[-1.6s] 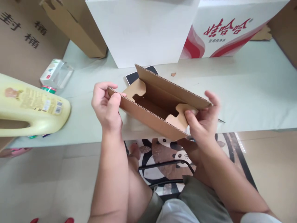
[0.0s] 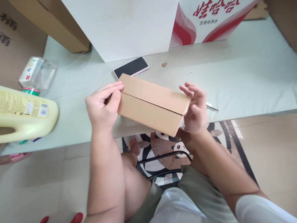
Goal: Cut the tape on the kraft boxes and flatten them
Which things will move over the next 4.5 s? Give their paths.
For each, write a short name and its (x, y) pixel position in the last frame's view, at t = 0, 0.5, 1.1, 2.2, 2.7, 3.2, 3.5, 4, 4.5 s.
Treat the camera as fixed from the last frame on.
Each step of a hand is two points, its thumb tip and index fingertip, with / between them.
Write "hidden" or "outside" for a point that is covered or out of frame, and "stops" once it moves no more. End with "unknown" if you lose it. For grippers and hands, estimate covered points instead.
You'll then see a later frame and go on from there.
small kraft box: (152, 105) (135, 85) (160, 77) (167, 93) (165, 94) (169, 96) (173, 99) (171, 101) (169, 101)
white utility knife: (211, 107) (211, 107) (211, 107) (211, 107) (211, 107) (220, 82) (267, 93) (215, 115) (209, 113)
left hand: (119, 89)/(124, 87) (93, 91)/(93, 88) (122, 86)/(134, 91) (144, 96)/(143, 95) (154, 106)/(158, 93) (156, 107)/(161, 93) (166, 115)/(170, 98) (167, 118)/(170, 103) (167, 119)/(170, 103)
right hand: (191, 106)/(185, 90) (170, 115)/(160, 101) (173, 112)/(178, 80) (184, 110)/(174, 96) (186, 103)/(180, 88) (218, 83)/(215, 79) (259, 82)/(272, 93) (202, 108)/(203, 117) (202, 105)/(191, 112)

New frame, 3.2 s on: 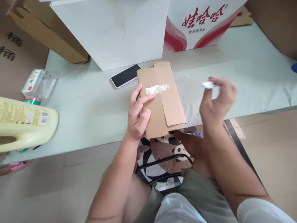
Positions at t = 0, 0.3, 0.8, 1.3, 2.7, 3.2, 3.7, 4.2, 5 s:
small kraft box: (161, 100) (164, 103) (162, 105) (161, 106) (161, 106) (161, 106) (162, 104) (150, 98) (150, 95)
white utility knife: (209, 85) (239, 96) (196, 117) (190, 116) (194, 115) (191, 112) (216, 118) (191, 96) (189, 92)
left hand: (149, 111)/(154, 98) (158, 118)/(162, 102) (159, 122)/(162, 107) (159, 122)/(162, 107) (155, 122)/(161, 107) (156, 123)/(161, 108) (153, 123)/(158, 106) (139, 113)/(141, 100) (118, 102)/(117, 95)
right hand: (208, 86)/(205, 82) (231, 87)/(245, 95) (187, 112)/(189, 119) (188, 109)/(179, 115) (196, 111)/(185, 120) (188, 105)/(179, 114) (258, 112)/(213, 122) (180, 102)/(183, 97) (177, 107)/(173, 100)

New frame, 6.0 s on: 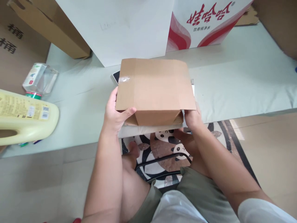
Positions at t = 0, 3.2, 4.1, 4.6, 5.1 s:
small kraft box: (155, 91) (138, 88) outside hidden hidden
left hand: (136, 110)/(125, 85) (112, 92)/(109, 93) (113, 88)/(122, 91) (112, 86)/(121, 89) (88, 94)/(99, 96)
right hand: (183, 102)/(181, 108) (184, 99)/(181, 101) outside (229, 65)/(227, 67) (148, 76)/(144, 76)

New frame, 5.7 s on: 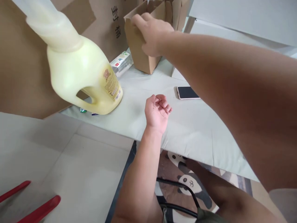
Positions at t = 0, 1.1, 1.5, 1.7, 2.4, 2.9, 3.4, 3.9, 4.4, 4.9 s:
small kraft box: (145, 40) (197, 133) (197, 128) (201, 127) (195, 129) (193, 129) (189, 100) (216, 111) (208, 118) (202, 122)
left hand: (153, 94)/(163, 100) (224, 100)/(209, 94) (209, 110)/(221, 107) (230, 108)/(225, 112) (227, 118)/(225, 111) (212, 113)/(216, 113) unknown
right hand: (146, 40)/(144, 38) (282, 187)/(288, 192) (279, 167)/outside (274, 157)/outside (282, 165)/(263, 159) (292, 169)/(271, 152) (268, 162)/(279, 134) outside (273, 165)/(260, 149) (264, 169)/(263, 147)

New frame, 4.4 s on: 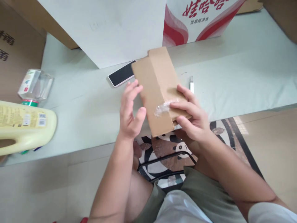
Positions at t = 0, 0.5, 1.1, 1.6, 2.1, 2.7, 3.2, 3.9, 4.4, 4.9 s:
small kraft box: (160, 92) (156, 98) (155, 98) (154, 98) (153, 98) (152, 98) (152, 97) (150, 97) (148, 94) (144, 87)
white utility knife: (192, 85) (192, 85) (192, 85) (190, 92) (231, 101) (198, 129) (203, 130) (187, 96) (186, 87) (186, 87)
left hand: (147, 106)/(144, 89) (146, 108)/(155, 98) (140, 110)/(154, 99) (140, 110)/(152, 98) (139, 113)/(152, 98) (139, 114)/(152, 98) (138, 114)/(153, 98) (139, 114)/(143, 96) (135, 112)/(137, 93) (113, 98)/(114, 92)
right hand: (175, 118)/(167, 107) (169, 125)/(168, 104) (177, 119)/(173, 106) (188, 102)/(185, 96) (227, 108)/(218, 107) (193, 123)/(181, 128) (196, 122)/(186, 134) (177, 107)/(182, 91) (181, 103)/(183, 96) (178, 108)/(172, 93)

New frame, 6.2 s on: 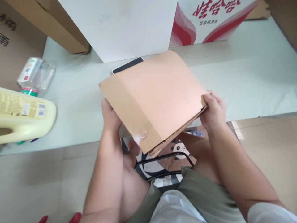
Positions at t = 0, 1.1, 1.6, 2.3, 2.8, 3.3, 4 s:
small kraft box: (153, 100) (150, 85) hidden hidden hidden hidden hidden
small kraft box: (57, 26) (57, 26) (57, 26) (57, 26) (57, 26) (55, 20) (146, 95)
right hand: (203, 92)/(204, 102) (188, 103)/(185, 104) unknown

